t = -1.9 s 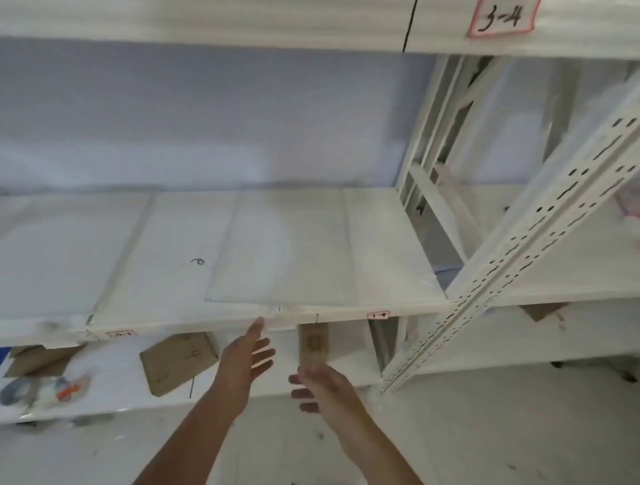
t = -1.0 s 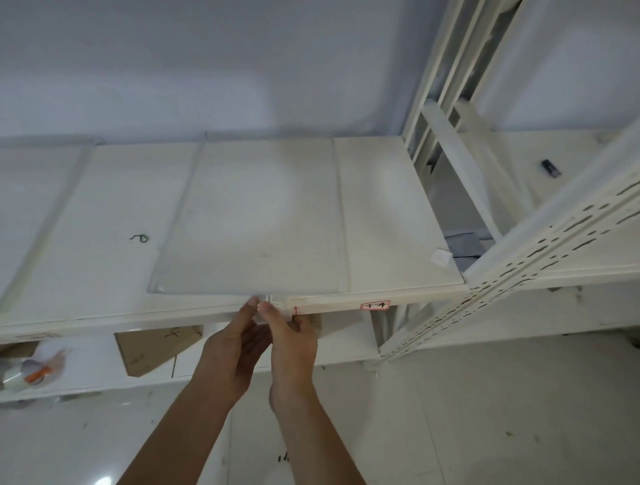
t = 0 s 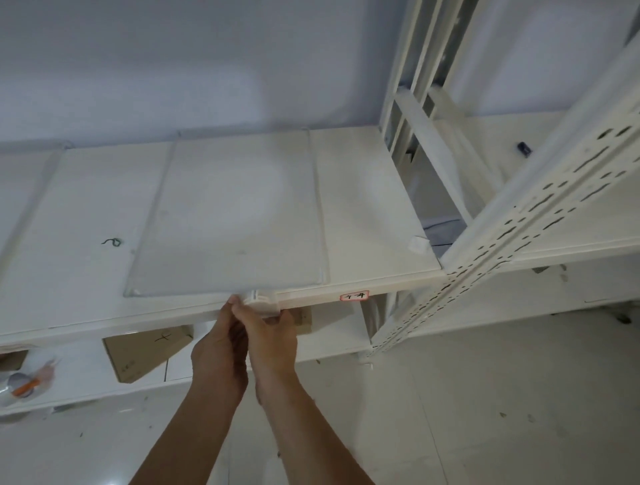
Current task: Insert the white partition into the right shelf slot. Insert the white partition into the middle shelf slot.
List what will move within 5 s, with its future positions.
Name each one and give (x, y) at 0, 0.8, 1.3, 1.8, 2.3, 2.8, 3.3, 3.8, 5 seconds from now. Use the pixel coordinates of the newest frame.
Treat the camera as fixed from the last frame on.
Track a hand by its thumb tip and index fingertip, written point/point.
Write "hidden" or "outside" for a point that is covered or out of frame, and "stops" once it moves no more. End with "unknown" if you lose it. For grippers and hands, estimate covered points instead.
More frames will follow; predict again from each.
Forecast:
translucent white partition: (236, 208) (235, 210) (201, 176) (256, 112) (258, 118) (256, 120) (246, 138) (231, 132) (246, 133)
left hand: (243, 299)/(253, 305) (194, 286)/(219, 321) (175, 220)/(192, 253) (237, 192)/(206, 229) (237, 192)/(213, 228) (232, 209)/(224, 222) (240, 228)/(233, 252) (201, 259)/(184, 240) outside
right hand: (233, 303)/(255, 304) (298, 277)/(306, 262) (263, 311)/(268, 313) (243, 283)/(266, 301) (234, 264)/(256, 282) (250, 254)/(235, 273) (252, 275)/(245, 294) (168, 313)/(224, 336) unknown

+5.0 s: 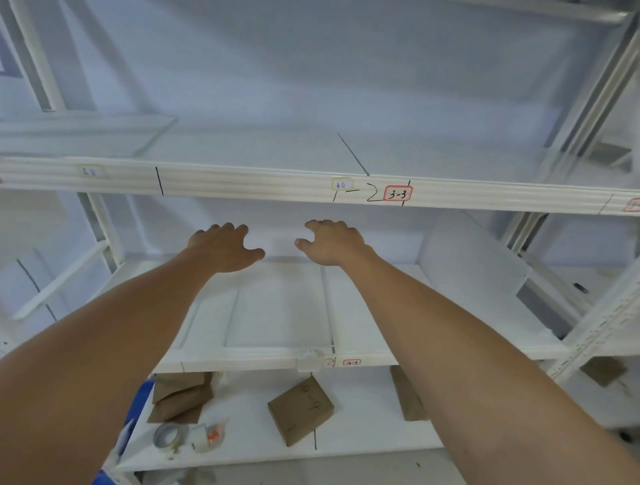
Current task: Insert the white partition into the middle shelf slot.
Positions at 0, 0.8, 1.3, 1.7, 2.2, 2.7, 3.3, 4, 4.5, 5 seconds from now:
translucent white partition: (280, 303) (280, 303) (280, 303) (280, 303) (280, 303) (280, 303) (277, 305) (313, 266) (324, 261) (336, 244)
small white slotted clip: (310, 361) (310, 360) (312, 363) (322, 362) (328, 359) (329, 359) (323, 360) stops
left hand: (261, 249)/(244, 231) (310, 366)/(305, 353) (302, 357)/(298, 364) (299, 364)/(306, 365) (305, 365)/(312, 367) (312, 353)/(313, 362) (276, 334)/(270, 343) (326, 266)/(310, 281) (331, 266)/(331, 282) (337, 243)/(338, 251)
right hand: (299, 238)/(310, 222) (316, 386)/(312, 385) (307, 370)/(307, 360) (317, 370)/(312, 361) (323, 372)/(327, 362) (327, 373)/(320, 373) (310, 331)/(319, 325) (320, 315)/(328, 314) (331, 308)/(336, 315) (336, 290)/(339, 299)

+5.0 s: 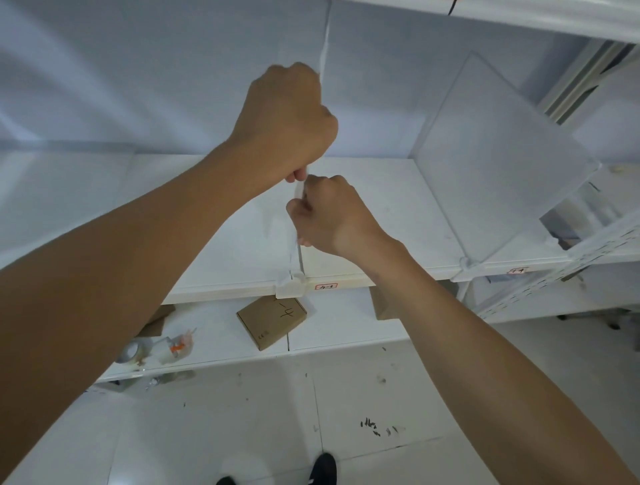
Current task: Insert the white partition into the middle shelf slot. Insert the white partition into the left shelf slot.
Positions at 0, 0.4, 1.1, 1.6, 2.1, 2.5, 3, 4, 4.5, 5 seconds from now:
translucent white partition: (305, 125) (292, 143) (295, 153) (295, 151) (290, 150) (295, 157) (290, 159) (270, 170) stops
left hand: (303, 112)/(304, 128) (306, 157)/(304, 164) (310, 185)/(304, 192) (310, 185)/(304, 192) (302, 191)/(297, 196) (296, 211)/(294, 214) (290, 233)/(259, 238) unknown
right hand: (302, 200)/(307, 214) (299, 225)/(296, 227) (306, 242)/(314, 251) (304, 243)/(313, 251) (303, 248)/(308, 247) (302, 256)/(305, 261) (288, 262)/(307, 258) outside outside outside

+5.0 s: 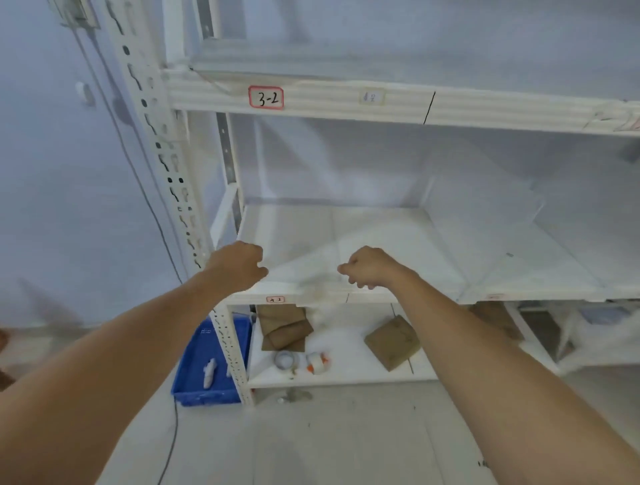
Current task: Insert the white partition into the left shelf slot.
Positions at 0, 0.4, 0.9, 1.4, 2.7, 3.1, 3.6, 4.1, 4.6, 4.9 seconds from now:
translucent white partition: (287, 243) (287, 243) (287, 243) (287, 243) (285, 249) (285, 243) (309, 204) (340, 204) stops
small white slotted clip: (310, 293) (310, 293) (313, 293) (333, 292) (340, 289) stops
left hand: (265, 266)/(257, 258) (306, 298)/(289, 288) (308, 293)/(297, 289) (327, 294)/(315, 288) (292, 277)/(280, 274) (261, 270)/(265, 271) (320, 205)/(320, 224) (351, 220)/(349, 232) (351, 217)/(350, 227) (351, 218)/(349, 225)
right hand: (341, 267)/(352, 282) (312, 319)/(306, 316) (302, 306)/(301, 298) (323, 305)/(319, 300) (344, 279)/(344, 286) (308, 259)/(306, 259) (324, 241)/(334, 248) (344, 253)/(349, 260) stops

